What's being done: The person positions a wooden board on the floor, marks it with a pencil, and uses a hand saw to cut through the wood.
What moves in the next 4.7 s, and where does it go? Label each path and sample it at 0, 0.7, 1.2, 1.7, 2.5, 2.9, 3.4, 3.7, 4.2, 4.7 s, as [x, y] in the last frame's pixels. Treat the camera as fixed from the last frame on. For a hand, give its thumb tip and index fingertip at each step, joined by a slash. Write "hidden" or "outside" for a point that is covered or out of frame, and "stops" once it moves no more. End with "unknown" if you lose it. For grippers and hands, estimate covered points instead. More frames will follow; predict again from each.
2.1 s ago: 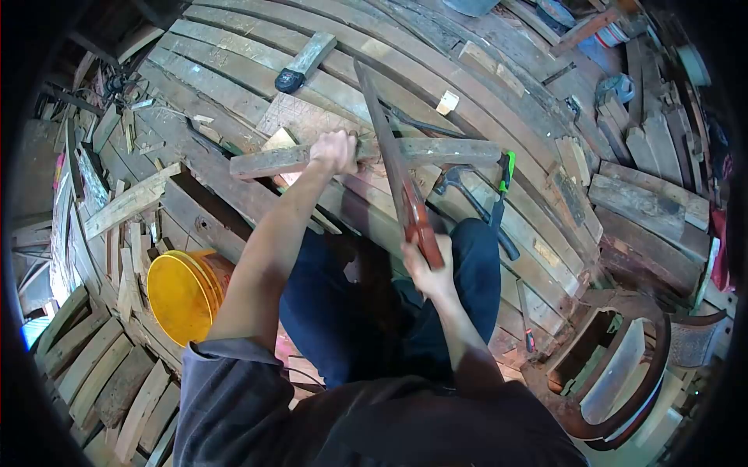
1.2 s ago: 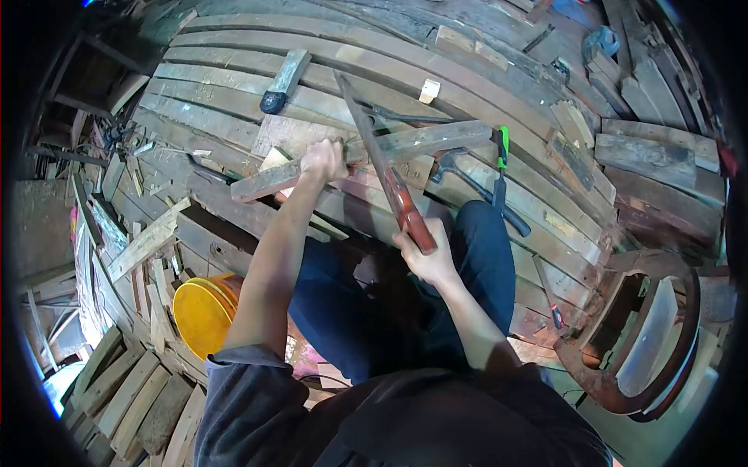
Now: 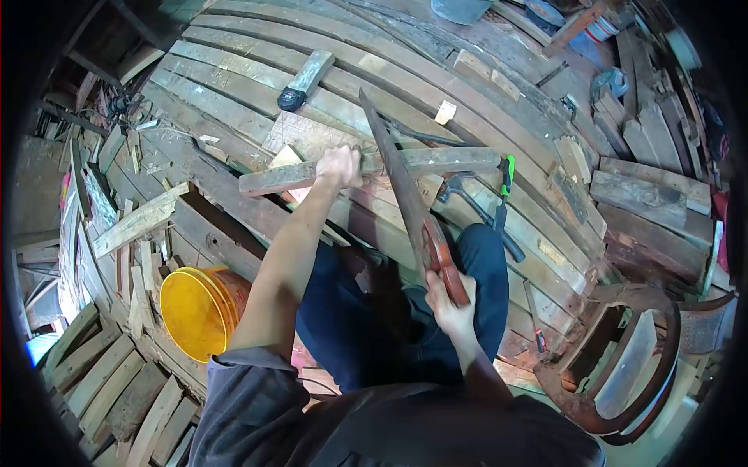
hand saw with red-brown handle: [409, 201] [400, 179] [404, 181] [401, 181] [407, 211] [414, 216] [421, 217] [416, 212] [423, 228] [409, 199]
right hand: [427, 274]/[428, 280] [415, 237]/[418, 254] [426, 234]/[426, 241] [414, 239]/[416, 252] [422, 294]/[429, 307] [425, 298]/[428, 303] [442, 304]/[445, 311] [429, 292]/[439, 303] [437, 313]/[448, 325] [422, 270]/[435, 286]

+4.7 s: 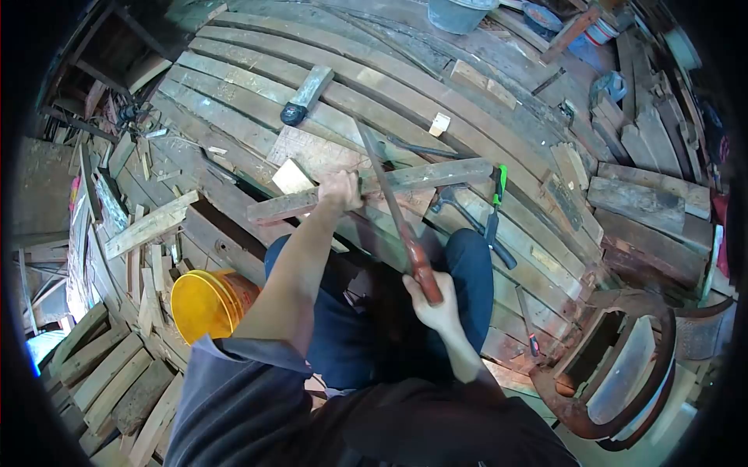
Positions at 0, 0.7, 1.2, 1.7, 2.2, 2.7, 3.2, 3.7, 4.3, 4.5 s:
hand saw with red-brown handle: [395, 212] [412, 241] [416, 239] [413, 245] [405, 217] [399, 207] [412, 239] [414, 251] [397, 210] [408, 244]
right hand: [405, 277]/[417, 291] [430, 323]/[438, 335] [431, 311]/[444, 323] [427, 313]/[439, 326] [418, 280]/[425, 291] [409, 262]/[418, 275] [423, 305]/[433, 317] [429, 325]/[435, 334] [401, 260]/[413, 271] [417, 314]/[427, 323]

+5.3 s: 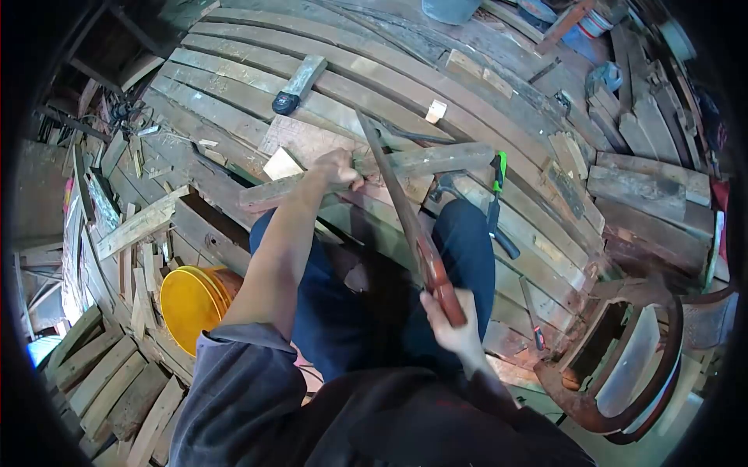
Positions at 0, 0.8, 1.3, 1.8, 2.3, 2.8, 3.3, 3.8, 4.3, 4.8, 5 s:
hand saw with red-brown handle: [408, 218] [415, 203] [417, 210] [428, 213] [435, 206] [432, 205] [416, 204] [407, 211] [408, 214] [401, 214] [396, 189]
left hand: [353, 185]/[346, 176] [353, 187]/[346, 175] [358, 188]/[344, 164] [349, 180]/[335, 170] stops
right hand: [423, 296]/[430, 303] [434, 277]/[438, 289] [435, 284]/[441, 295] [445, 286]/[452, 295] [459, 275]/[464, 285] [455, 274]/[461, 283] [430, 277]/[435, 284] [421, 283]/[429, 292] [426, 277]/[433, 290] [416, 284]/[423, 293] [411, 256]/[417, 265]

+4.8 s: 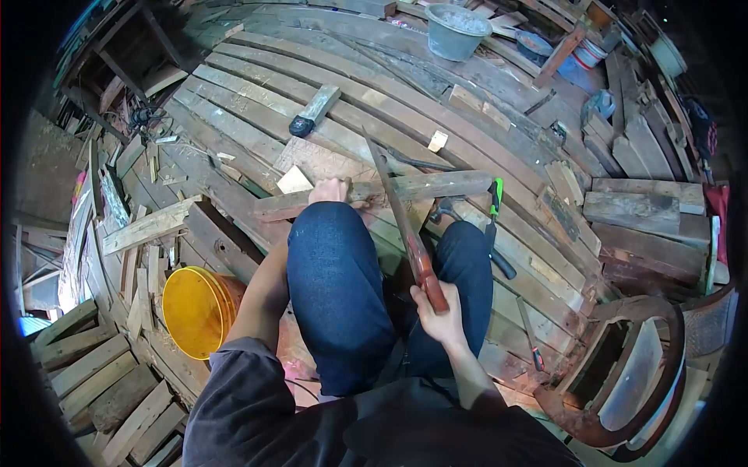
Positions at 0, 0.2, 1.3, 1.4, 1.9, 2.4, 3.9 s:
hand saw with red-brown handle: [403, 222] [399, 201] [402, 214] [409, 228] [408, 231] [413, 235] [414, 239]
left hand: [366, 206]/[344, 187] [361, 206]/[343, 184] [364, 208]/[355, 196] [364, 208]/[353, 195] [366, 208]/[357, 184] [364, 211]/[361, 186] [372, 223]/[357, 198]
right hand: [415, 286]/[422, 296] [411, 262]/[417, 271] [419, 281]/[428, 293] [427, 301]/[435, 313] [424, 308]/[432, 319] [432, 313]/[439, 323] [434, 314]/[436, 321]

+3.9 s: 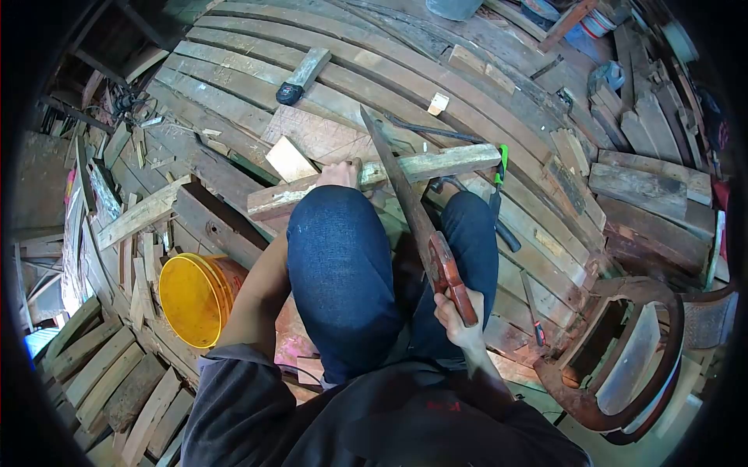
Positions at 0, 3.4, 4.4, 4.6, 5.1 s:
hand saw with red-brown handle: [415, 216] [390, 166] [395, 177] [387, 164] [385, 154]
right hand: [437, 297]/[439, 305] [404, 232]/[413, 241] [412, 251]/[420, 259] [404, 236]/[412, 245] [398, 210]/[407, 219]

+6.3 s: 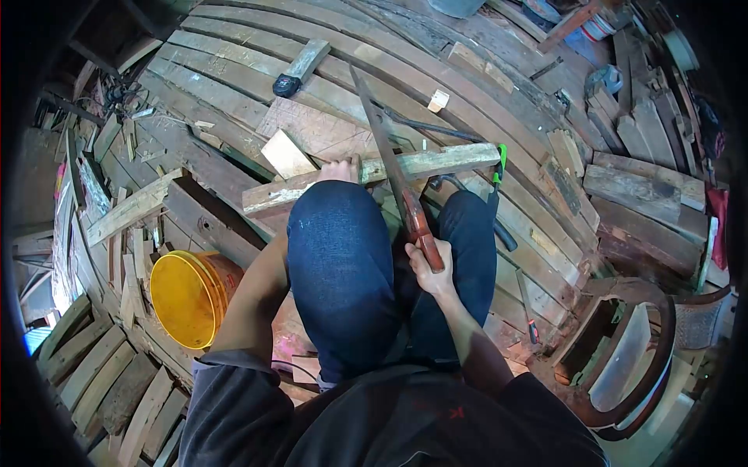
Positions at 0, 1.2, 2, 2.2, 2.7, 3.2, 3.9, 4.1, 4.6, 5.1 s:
hand saw with red-brown handle: [394, 173] [386, 151] [386, 148] [394, 170] [398, 182] [396, 189] [385, 159] [395, 191] [396, 185] [391, 177]
right hand: [406, 248]/[416, 258] [407, 214]/[413, 223] [396, 204]/[403, 214] [408, 244]/[414, 253] [414, 260]/[423, 270] [410, 271]/[417, 279] [396, 219]/[404, 227] [410, 277]/[418, 286] [413, 270]/[420, 278] [403, 261]/[409, 267]

